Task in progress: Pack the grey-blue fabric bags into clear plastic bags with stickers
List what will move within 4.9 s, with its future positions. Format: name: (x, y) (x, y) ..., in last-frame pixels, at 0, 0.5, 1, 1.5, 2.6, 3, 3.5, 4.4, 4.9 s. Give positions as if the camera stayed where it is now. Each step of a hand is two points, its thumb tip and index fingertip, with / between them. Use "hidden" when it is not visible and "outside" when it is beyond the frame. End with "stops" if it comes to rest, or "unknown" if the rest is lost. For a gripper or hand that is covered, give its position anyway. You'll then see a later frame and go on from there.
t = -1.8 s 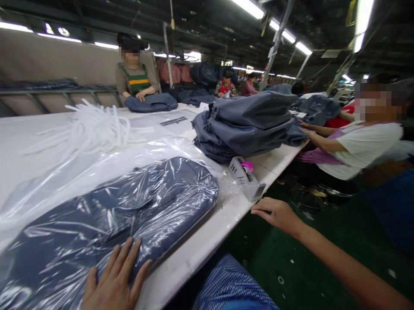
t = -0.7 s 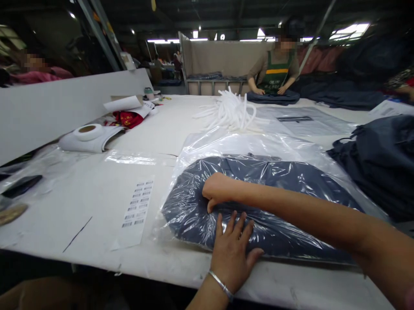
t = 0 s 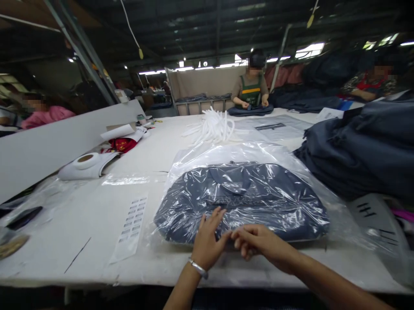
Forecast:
grey-blue bag wrapped in clear plastic: (239, 202) (241, 206) (241, 193) (212, 182) (251, 215) (243, 212) stops
sheet of barcode stickers: (132, 224) (132, 224) (132, 224) (132, 224) (132, 224) (132, 224) (132, 224) (119, 250) (119, 264)
left hand: (227, 230)/(226, 213) (239, 236)/(253, 214) (227, 200)/(238, 185) (161, 194)/(164, 184) (194, 229)/(192, 210) (186, 237)/(188, 220) (131, 236)/(119, 229) (110, 275)/(86, 280) (107, 294)/(91, 292)
right hand: (237, 228)/(233, 239) (277, 255)/(281, 247) (268, 206)/(264, 190) (282, 151)/(267, 149) (260, 255)/(252, 224) (262, 254)/(252, 229) (167, 254)/(162, 238) (122, 269)/(130, 252) (118, 284)/(128, 278)

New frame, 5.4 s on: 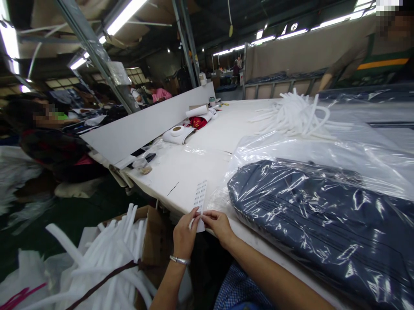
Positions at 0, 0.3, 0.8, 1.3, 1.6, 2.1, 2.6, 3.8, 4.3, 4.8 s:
sheet of barcode stickers: (200, 201) (201, 200) (203, 198) (203, 197) (202, 196) (204, 196) (203, 197) (197, 197) (197, 182) (197, 182)
small barcode sticker: hidden hidden hidden hidden hidden hidden hidden (180, 209) (222, 204) (296, 224)
left hand: (198, 217)/(198, 208) (199, 217)/(198, 207) (199, 218)/(201, 206) (199, 212)/(195, 202) (200, 215)/(199, 203) (200, 215)/(196, 203) (200, 213)/(199, 204) (183, 210)/(177, 205) (219, 211)/(213, 202) (281, 233)/(298, 224)
right hand: (201, 216)/(200, 215) (201, 217)/(200, 214) (200, 217)/(199, 216) (203, 209)/(202, 212) (202, 202)/(205, 206) (204, 204)/(204, 206) (204, 203)/(205, 206) (200, 194)/(200, 199) (231, 212)/(227, 204) (306, 226)/(296, 211)

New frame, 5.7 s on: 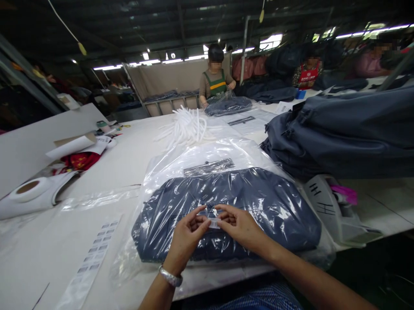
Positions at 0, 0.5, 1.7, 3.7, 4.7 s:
grey-blue bag wrapped in clear plastic: (225, 212) (225, 212) (225, 212) (126, 213) hidden
small barcode sticker: (213, 223) (208, 190) (210, 201) (122, 184) hidden
left hand: (209, 221)/(205, 206) (204, 189)/(202, 181) (205, 200)/(206, 189) (51, 294)/(59, 284) unknown
right hand: (216, 222)/(213, 209) (212, 188)/(209, 180) (213, 198)/(207, 188) (163, 179)/(164, 176) (164, 215)/(162, 216)

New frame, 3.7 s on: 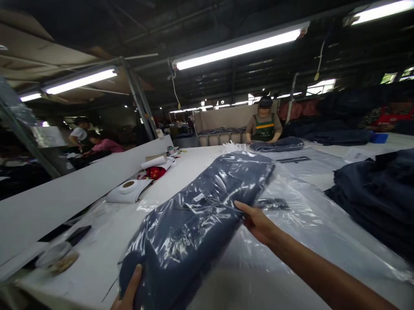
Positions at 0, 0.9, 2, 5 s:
grey-blue bag wrapped in clear plastic: (197, 224) hidden (170, 188) (170, 188)
right hand: (234, 203)/(233, 200) (228, 237)/(222, 238) outside outside

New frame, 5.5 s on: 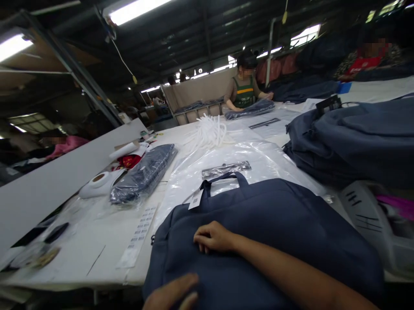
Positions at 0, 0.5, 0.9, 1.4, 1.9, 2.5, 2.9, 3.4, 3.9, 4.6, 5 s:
left hand: (187, 271)/(195, 254) (191, 196)/(194, 191) (195, 183)/(209, 175) (195, 185)/(194, 183) (211, 224)/(217, 210) (219, 231)/(221, 216) (200, 230)/(205, 229) (209, 229)/(202, 212) (221, 238)/(217, 221) (205, 235)/(207, 227) (206, 237)/(208, 230)
right hand: (195, 240)/(196, 246) (196, 242)/(195, 247) (196, 242)/(194, 248) (197, 236)/(194, 242) (237, 180)/(240, 169) (226, 209)/(222, 205) (233, 264)/(224, 243) (239, 250)/(231, 236) (238, 221)/(233, 211) (225, 251)/(219, 232) (225, 246)/(221, 234)

